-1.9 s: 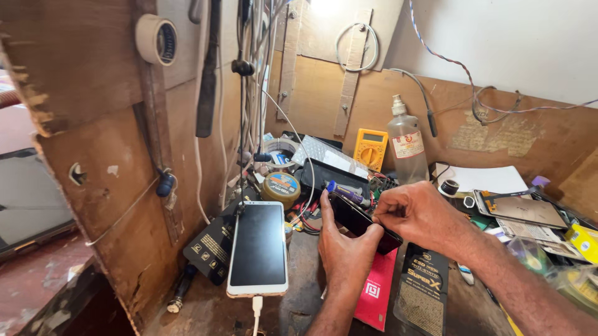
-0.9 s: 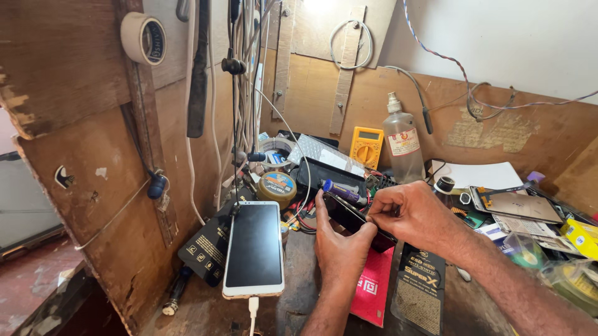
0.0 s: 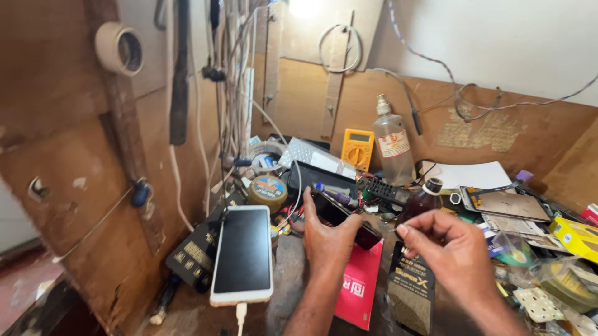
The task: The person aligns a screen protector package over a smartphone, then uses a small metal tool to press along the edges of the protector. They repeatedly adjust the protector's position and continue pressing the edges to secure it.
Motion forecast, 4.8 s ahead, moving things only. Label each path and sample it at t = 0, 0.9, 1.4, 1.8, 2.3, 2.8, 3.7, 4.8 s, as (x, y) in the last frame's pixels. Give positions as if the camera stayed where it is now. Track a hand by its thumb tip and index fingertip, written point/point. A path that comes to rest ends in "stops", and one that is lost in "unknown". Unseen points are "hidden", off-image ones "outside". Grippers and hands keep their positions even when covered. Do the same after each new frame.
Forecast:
small thin metal tool: (399, 233) (383, 231) (380, 227) (380, 226) (381, 228) (384, 228) (382, 226) (380, 225)
right hand: (404, 230)/(404, 230) (388, 239)/(392, 232) (382, 240)/(388, 233) (380, 239)/(386, 231) (383, 238)/(386, 232) (387, 243)/(392, 235) (384, 238)/(389, 234) (384, 230)/(383, 230)

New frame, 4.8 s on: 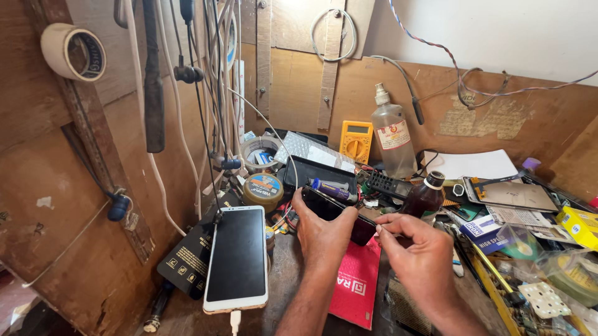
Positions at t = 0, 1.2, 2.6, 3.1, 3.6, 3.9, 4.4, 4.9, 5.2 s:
small thin metal tool: (377, 226) (373, 229) (371, 229) (370, 231) (378, 230) (376, 230) (372, 232) (369, 240) (371, 240)
left hand: (351, 208)/(299, 188) (354, 221)/(302, 186) (351, 223)/(304, 186) (350, 220)/(305, 186) (351, 216)/(309, 183) (352, 215)/(306, 185) (351, 218)/(307, 183) (350, 224)/(303, 187) (353, 226)/(305, 185)
right hand: (381, 231)/(381, 231) (378, 237)/(378, 238) (376, 238)/(375, 235) (375, 237)/(375, 235) (385, 237)/(386, 230) (381, 238)/(382, 229) (379, 238)/(379, 233) (377, 243)/(376, 237) (379, 245)/(378, 239)

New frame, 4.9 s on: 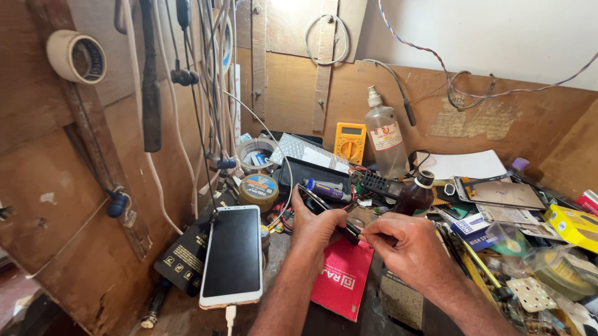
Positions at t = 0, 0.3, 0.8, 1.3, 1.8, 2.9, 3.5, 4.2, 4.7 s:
small thin metal tool: (361, 236) (362, 236) (362, 241) (391, 245) (386, 236) hidden hidden hidden hidden
black and gold SuperX screen protector package: (402, 292) (402, 292) (402, 292) (402, 292) (402, 292) (402, 292) (398, 274) (399, 276) (391, 275)
left hand: (343, 220)/(297, 186) (346, 222)/(299, 184) (343, 224)/(299, 184) (348, 224)/(303, 181) (346, 223)/(300, 173) (349, 218)/(295, 176) stops
right hand: (368, 239)/(367, 233) (370, 241)/(370, 235) (368, 249)/(370, 240) (395, 235)/(394, 234) (390, 239)/(392, 235) (438, 249)/(450, 261) (373, 282)/(406, 257) (369, 286)/(426, 274) (370, 289)/(425, 286)

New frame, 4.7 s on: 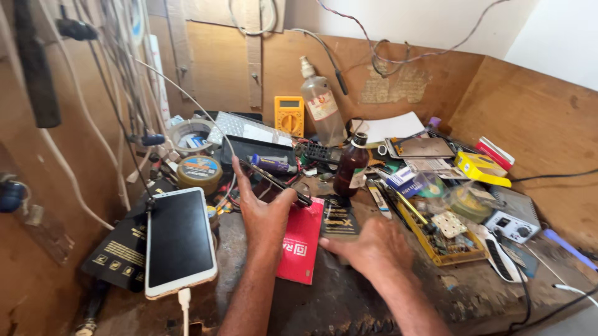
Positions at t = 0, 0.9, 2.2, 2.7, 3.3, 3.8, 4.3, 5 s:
black and gold SuperX screen protector package: (339, 230) (354, 225) (378, 98) (339, 160) (324, 168) (310, 164) (310, 166) (282, 134)
left hand: (290, 191)/(235, 154) (289, 191)/(230, 156) (299, 187)/(234, 147) (293, 183)/(234, 150) (294, 184)/(233, 154) (291, 187)/(233, 153) (280, 183)/(237, 149) (293, 194)/(245, 152)
right hand: (323, 248)/(370, 236) (365, 231)/(375, 229) (348, 142)/(346, 142) (316, 195)/(318, 190) (311, 198)/(314, 189) (304, 192)/(304, 177) (305, 195)/(306, 184) (287, 170)/(286, 164)

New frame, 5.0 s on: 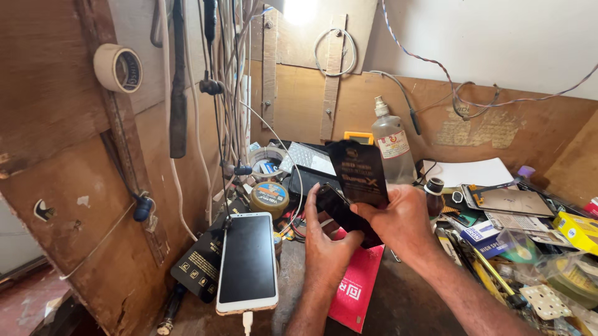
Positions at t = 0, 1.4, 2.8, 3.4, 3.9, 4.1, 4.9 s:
black and gold SuperX screen protector package: (359, 175) (337, 160) (328, 152) (332, 152) (370, 146) (374, 154) (384, 161)
left hand: (359, 233)/(316, 185) (373, 231)/(313, 187) (372, 229)/(315, 192) (376, 227)/(311, 190) (372, 229)/(314, 189) (370, 225)/(317, 188) (371, 231)/(321, 185)
right hand: (356, 208)/(355, 202) (341, 199)/(347, 190) (330, 194)/(336, 190) (337, 196)/(338, 189) (353, 188)/(354, 184) (352, 192)/(356, 190) (369, 194)/(373, 194)

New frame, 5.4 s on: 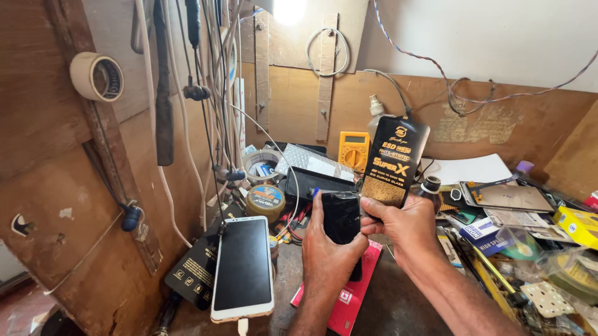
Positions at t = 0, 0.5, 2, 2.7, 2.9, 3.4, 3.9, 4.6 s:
black smartphone: (342, 231) (345, 232) (348, 234) (341, 230) (345, 231) (339, 255) stops
black and gold SuperX screen protector package: (393, 163) (385, 154) (376, 156) (372, 160) (380, 165) (374, 209) stops
small brown bottle: (423, 200) (423, 200) (423, 200) (423, 200) (424, 214) (427, 197) (396, 207) (398, 199)
left hand: (364, 233)/(316, 190) (364, 238)/(318, 191) (366, 244)/(319, 195) (365, 233)/(312, 188) (365, 234)/(314, 188) (357, 262)/(321, 224) stops
right hand: (364, 200)/(367, 197) (365, 192)/(368, 188) (364, 195)/(366, 193) (425, 222)/(452, 204) (409, 217)/(435, 202) (419, 219)/(423, 177) (414, 212)/(385, 192) (402, 205)/(384, 192)

